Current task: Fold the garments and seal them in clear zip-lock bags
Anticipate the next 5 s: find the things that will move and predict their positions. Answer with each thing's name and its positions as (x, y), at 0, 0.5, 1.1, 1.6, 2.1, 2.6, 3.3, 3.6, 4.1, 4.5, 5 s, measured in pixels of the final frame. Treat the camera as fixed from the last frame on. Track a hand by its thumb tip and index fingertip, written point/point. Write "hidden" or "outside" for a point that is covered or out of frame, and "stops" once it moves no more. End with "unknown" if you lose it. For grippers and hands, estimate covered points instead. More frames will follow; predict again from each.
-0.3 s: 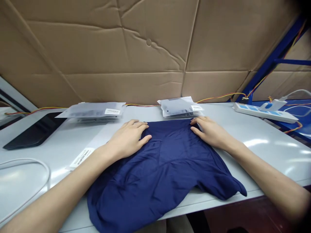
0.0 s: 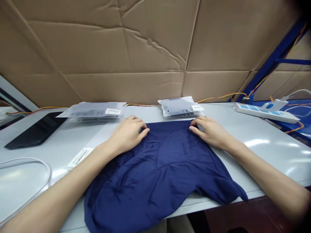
navy blue garment: (160, 170) (159, 172) (158, 171) (158, 177) (163, 156) (166, 142) (166, 141) (166, 142) (166, 135) stops
left hand: (149, 130)/(146, 131) (144, 127)/(146, 124) (143, 125)/(141, 124) (152, 137)/(153, 136) (152, 138)/(151, 132) (156, 147)/(154, 129) (157, 145)/(154, 130) (145, 153)/(149, 139) (129, 145)/(131, 143) (132, 134)/(130, 133) (132, 142)/(130, 134)
right hand: (190, 128)/(190, 129) (193, 127)/(190, 123) (195, 123)/(196, 121) (200, 135)/(202, 138) (192, 131)/(194, 134) (192, 129)/(189, 125) (193, 129)/(190, 127) (209, 138)/(202, 132) (216, 136)/(212, 134) (205, 130)/(202, 126) (207, 134)/(201, 127)

